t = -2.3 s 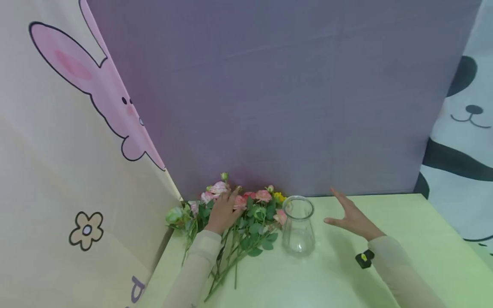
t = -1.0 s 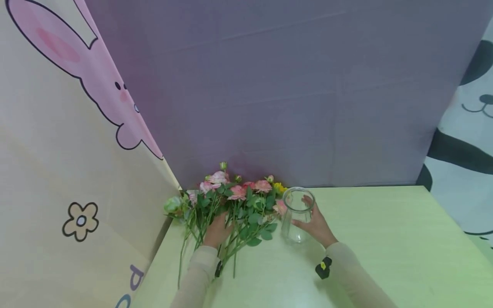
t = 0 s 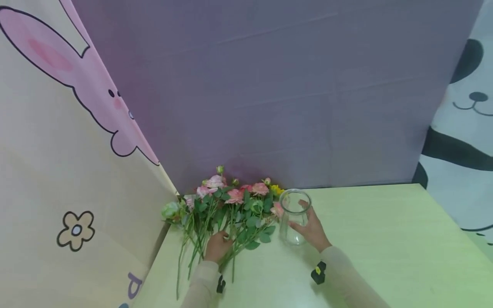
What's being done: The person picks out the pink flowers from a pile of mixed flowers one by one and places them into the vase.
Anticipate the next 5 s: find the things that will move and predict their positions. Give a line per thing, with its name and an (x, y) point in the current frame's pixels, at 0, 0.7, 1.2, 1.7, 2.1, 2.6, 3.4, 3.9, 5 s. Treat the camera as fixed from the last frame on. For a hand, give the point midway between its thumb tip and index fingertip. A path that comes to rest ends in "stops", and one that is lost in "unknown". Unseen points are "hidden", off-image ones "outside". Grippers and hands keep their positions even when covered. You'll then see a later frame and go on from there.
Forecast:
coral pink rose stem with bud: (233, 207) (233, 207) (233, 207) (233, 207) (233, 206) (233, 205) (231, 201) (230, 200) (236, 193)

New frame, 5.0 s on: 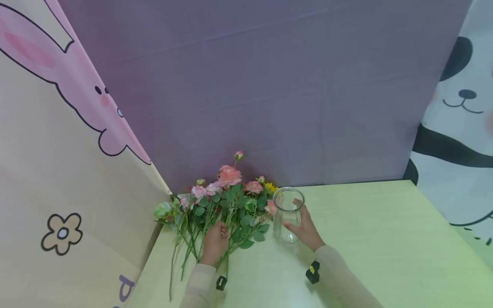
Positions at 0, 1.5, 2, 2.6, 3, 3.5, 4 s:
coral pink rose stem with bud: (230, 192) (235, 181) (237, 175) (245, 172) (255, 170) (269, 171) (281, 172)
left hand: (230, 232) (237, 218) (238, 214) (247, 212) (254, 211) (265, 214) (274, 216)
right hand: (290, 211) (290, 211) (295, 212) (311, 209) (306, 204) (283, 209) (275, 206)

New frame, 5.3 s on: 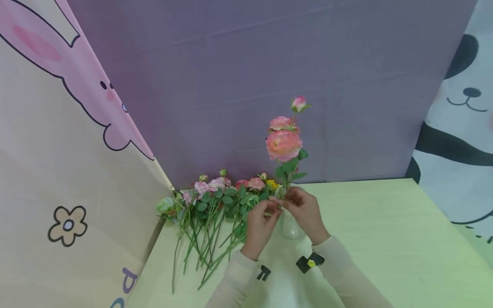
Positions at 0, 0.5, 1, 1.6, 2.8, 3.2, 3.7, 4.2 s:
coral pink rose stem with bud: (287, 165) (286, 164) (289, 159) (300, 146) (314, 134) (310, 138) (302, 144) (294, 150)
left hand: (282, 208) (281, 208) (269, 210) (246, 213) (215, 222) (212, 224) (210, 227) (209, 230)
right hand: (281, 196) (281, 194) (283, 190) (291, 179) (305, 166) (304, 171) (300, 174) (295, 180)

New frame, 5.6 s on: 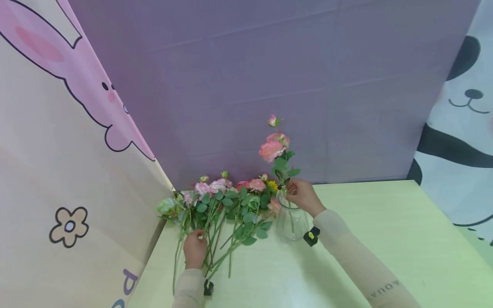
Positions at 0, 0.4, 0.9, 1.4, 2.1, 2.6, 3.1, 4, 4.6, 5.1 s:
coral pink rose stem with bud: (279, 165) (274, 169) (273, 172) stops
pale pink peony stem with bud: (210, 201) (210, 201) (210, 201) (210, 201) (210, 201) (210, 201) (210, 200) (220, 183) (226, 174) (244, 176)
left hand: (206, 234) (204, 237) (206, 239) (207, 239) (209, 241) (209, 241) (209, 239) (215, 225) (225, 219) (242, 220)
right hand: (288, 193) (286, 196) (287, 199) (288, 202) (286, 199) (290, 191) (304, 190) (310, 207) (306, 215) (300, 218)

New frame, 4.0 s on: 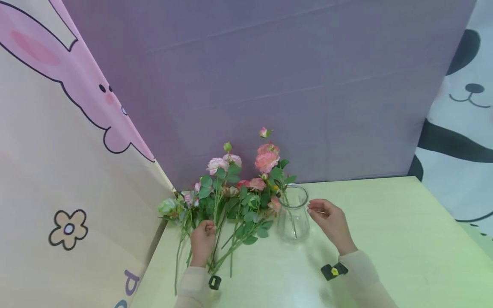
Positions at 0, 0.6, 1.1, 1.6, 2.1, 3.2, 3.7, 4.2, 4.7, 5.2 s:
pale pink peony stem with bud: (220, 183) (226, 174) (244, 176) (263, 177) (280, 183) (287, 185) (288, 185) (284, 183) (286, 183) (290, 181)
left hand: (216, 225) (226, 218) (243, 220) (259, 223) (270, 229) (279, 231) stops
right hand: (310, 206) (306, 214) (301, 217) (293, 219) (283, 220) (280, 221) (279, 219) (280, 218) stops

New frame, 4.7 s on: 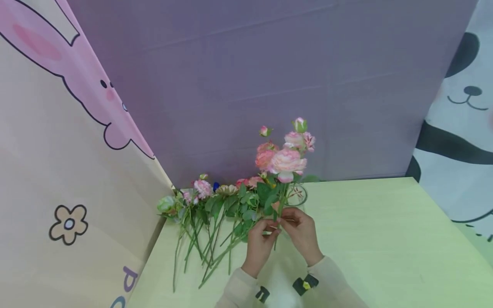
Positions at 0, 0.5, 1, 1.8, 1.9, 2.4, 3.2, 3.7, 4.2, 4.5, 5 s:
pale pink peony stem with bud: (286, 181) (289, 180) (293, 175) (301, 162) (302, 159) (309, 150) (323, 140) (325, 134) (330, 129) (334, 129) (334, 130)
left hand: (281, 226) (280, 229) (267, 234) (235, 236) (232, 237) (215, 237) (187, 235) (179, 239) (179, 242) stops
right hand: (280, 216) (281, 213) (284, 209) (289, 198) (289, 196) (294, 186) (303, 176) (304, 171) (307, 167) stops

